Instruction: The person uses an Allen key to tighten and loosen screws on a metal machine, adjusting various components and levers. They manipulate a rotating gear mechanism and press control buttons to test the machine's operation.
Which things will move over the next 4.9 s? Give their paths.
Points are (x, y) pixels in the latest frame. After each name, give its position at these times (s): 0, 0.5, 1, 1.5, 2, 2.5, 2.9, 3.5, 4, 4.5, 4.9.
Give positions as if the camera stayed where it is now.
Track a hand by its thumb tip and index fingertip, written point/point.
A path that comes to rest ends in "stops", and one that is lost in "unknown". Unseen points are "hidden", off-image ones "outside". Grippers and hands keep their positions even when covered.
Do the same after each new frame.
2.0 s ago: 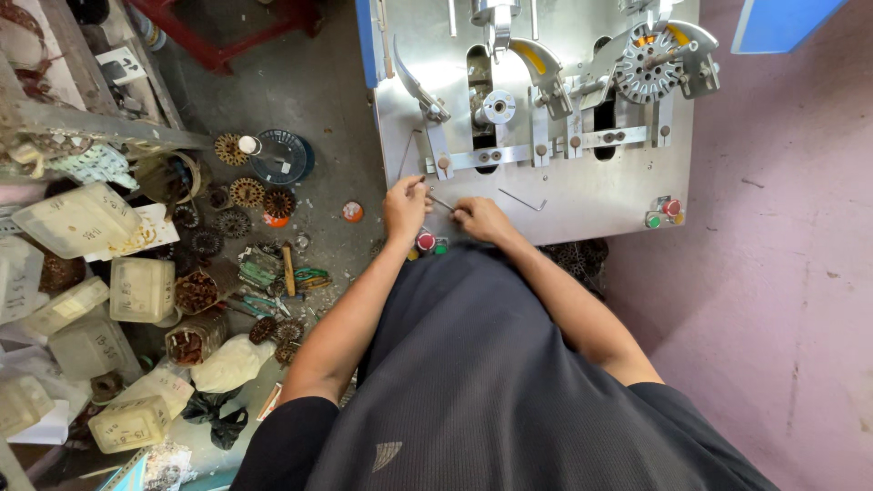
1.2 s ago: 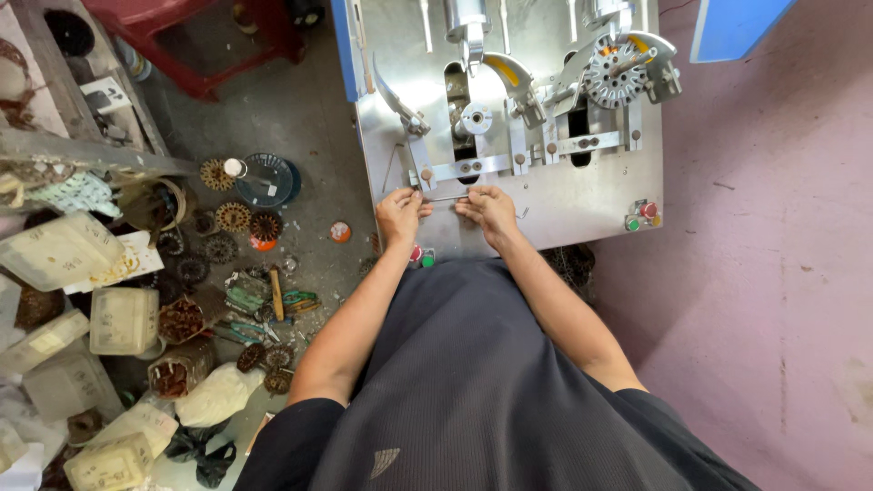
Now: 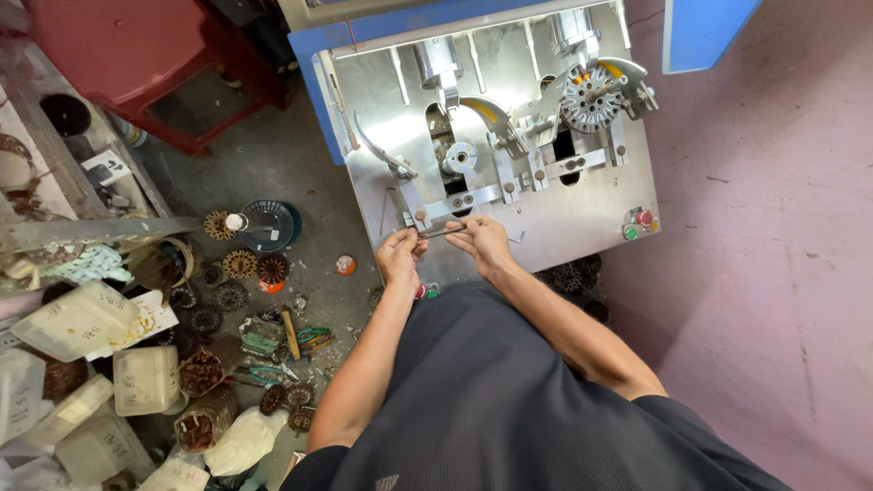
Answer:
large dark Allen key: (439, 232) (438, 228) (423, 235) (422, 234) (415, 234) (425, 231) (435, 225) (437, 225) (431, 221) (438, 225) (429, 225)
left hand: (414, 230)/(415, 229) (413, 228)/(414, 228) (406, 225)/(409, 229) (409, 224)/(410, 228) (400, 228)/(400, 228) (436, 229)/(411, 229) (431, 230)/(420, 228) (423, 228)/(421, 225) (443, 223)/(423, 225) (442, 221)/(423, 226) (421, 218)/(425, 219)
right hand: (471, 220)/(464, 221) (467, 215)/(460, 218) (419, 231)/(450, 232) (418, 224)/(450, 231) (424, 226)/(442, 232) (451, 234)/(454, 225) (462, 232)/(461, 224) (463, 226)/(461, 220) (443, 184)/(452, 181) (436, 189)/(446, 188) (435, 216)/(452, 211)

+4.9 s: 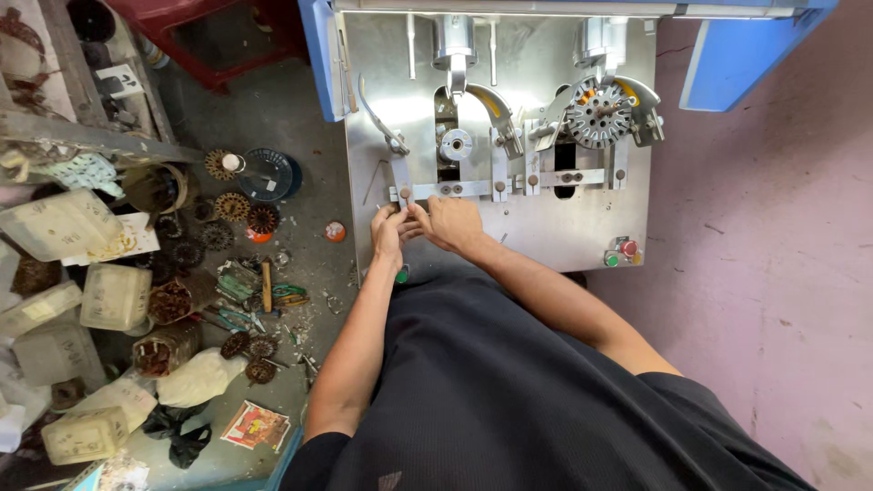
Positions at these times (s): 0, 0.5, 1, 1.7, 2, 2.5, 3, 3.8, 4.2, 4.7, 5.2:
large dark Allen key: (408, 215) (417, 207) (420, 213) (420, 211) (420, 211) (409, 212) (411, 211) (414, 223) (415, 219) stops
left hand: (402, 207)/(406, 209) (398, 200)/(408, 205) (399, 202)/(411, 207) (403, 205)/(414, 210) (408, 204)/(409, 205) (421, 216)/(404, 212) (420, 214)/(405, 212) (404, 211)/(400, 215) (412, 212)/(411, 215) stops
right hand: (414, 207)/(433, 206) (414, 194)/(441, 217) (421, 202)/(456, 218) (419, 204)/(454, 219) (425, 173)/(437, 182) (419, 171)/(429, 176) (421, 171)/(431, 176) (420, 175)/(430, 179) (426, 181)/(434, 180) (435, 231)/(434, 231) (438, 228)/(433, 225)

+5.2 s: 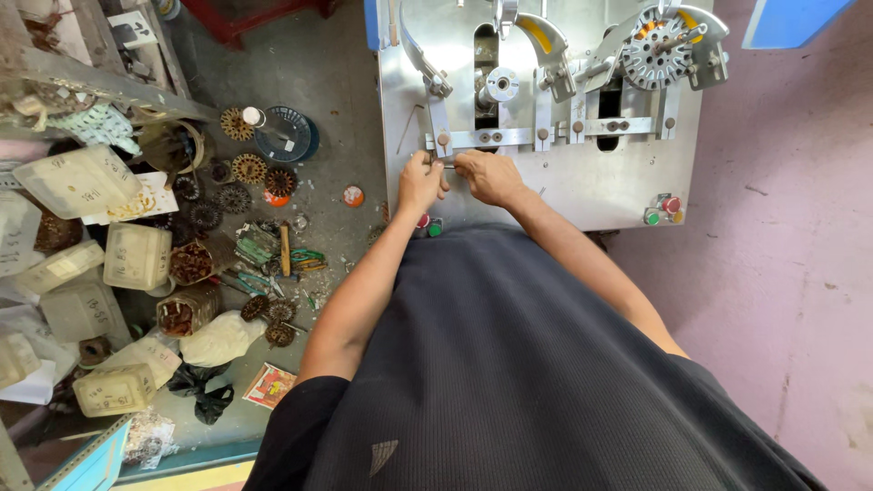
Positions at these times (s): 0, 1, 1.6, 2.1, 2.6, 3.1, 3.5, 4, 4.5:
left hand: (440, 163)/(438, 169) (436, 166)/(435, 178) (432, 161)/(439, 161) (433, 160)/(440, 159) (433, 163)/(436, 161) (433, 165)/(434, 163) (429, 159)/(433, 160) (420, 153)/(437, 154) (427, 159)/(431, 163)
right hand: (467, 173)/(461, 170) (465, 176)/(462, 174) (452, 170)/(451, 172) (479, 159)/(467, 163) (485, 154)/(473, 161) (485, 154)/(474, 159) (492, 147)/(483, 150) (490, 132)/(490, 159) (485, 135)/(488, 148)

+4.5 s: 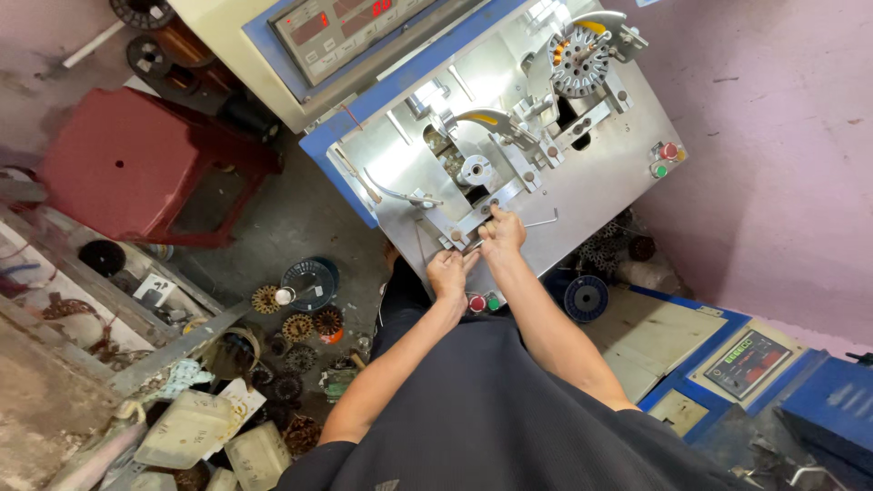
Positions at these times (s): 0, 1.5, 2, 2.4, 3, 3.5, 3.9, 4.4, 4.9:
left hand: (458, 251)/(463, 252) (463, 241)/(472, 234) (462, 245)/(471, 249) (463, 244)/(469, 241) (469, 234)/(476, 241) (463, 237)/(470, 232) (467, 242)/(471, 234) stops
right hand: (494, 205)/(503, 215) (491, 215)/(508, 227) (522, 201)/(512, 216) (467, 252)/(470, 262) (436, 273)/(444, 269) (437, 276)/(453, 277) (438, 279)/(453, 278) (442, 278)/(458, 276) (441, 270)/(452, 269)

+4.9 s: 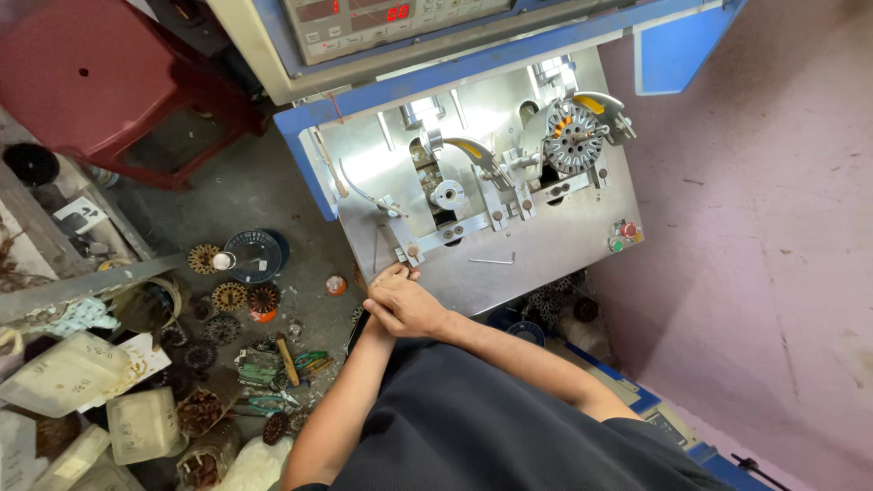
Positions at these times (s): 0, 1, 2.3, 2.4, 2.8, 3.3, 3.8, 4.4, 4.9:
large dark Allen key: hidden hidden hidden hidden (424, 277) hidden hidden (401, 268) (403, 265)
left hand: (407, 269)/(408, 263) (393, 272)/(391, 269) (400, 268)/(410, 267) (399, 269)/(414, 269) (408, 275)/(411, 277) (393, 265)/(405, 271) (389, 263)/(400, 254) (403, 273)/(398, 244) (405, 271)/(396, 240)
right hand: (368, 307)/(380, 307) (423, 314)/(424, 306) (445, 295)/(437, 285) (448, 291)/(436, 279) (457, 291)/(440, 283) (412, 294)/(414, 271) (413, 279)/(421, 278) (415, 280)/(426, 280) (425, 282)/(428, 280)

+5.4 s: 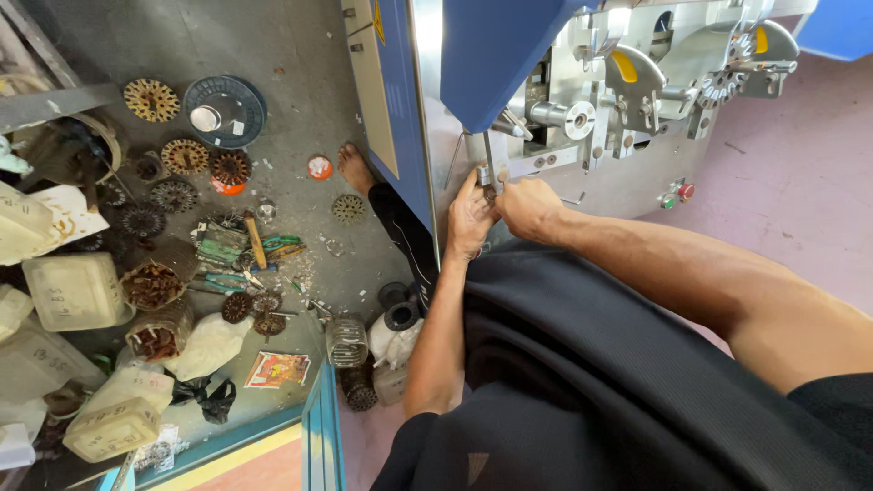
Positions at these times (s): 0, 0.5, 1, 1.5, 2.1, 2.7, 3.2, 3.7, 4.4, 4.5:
large dark Allen key: (490, 195) (490, 194) (482, 193) (492, 175) (505, 152) (525, 138) (536, 124) (521, 146) (506, 170) (504, 166)
left hand: (506, 209)/(481, 162) (501, 203)/(483, 165) (490, 197)/(477, 168) (477, 181)/(467, 159) (488, 143)/(497, 141) (511, 121)/(518, 116) (513, 115)/(516, 105) (493, 116)/(503, 110) (491, 143)/(492, 138) (490, 144)/(492, 139)
right hand: (518, 218)/(516, 217) (511, 212)/(513, 213) (506, 213)/(508, 212) (501, 202)/(501, 199) (517, 165)/(522, 161) (539, 156)/(542, 148) (548, 128)/(556, 124) (532, 168)/(531, 164) (490, 208)/(484, 211) (487, 207)/(483, 211)

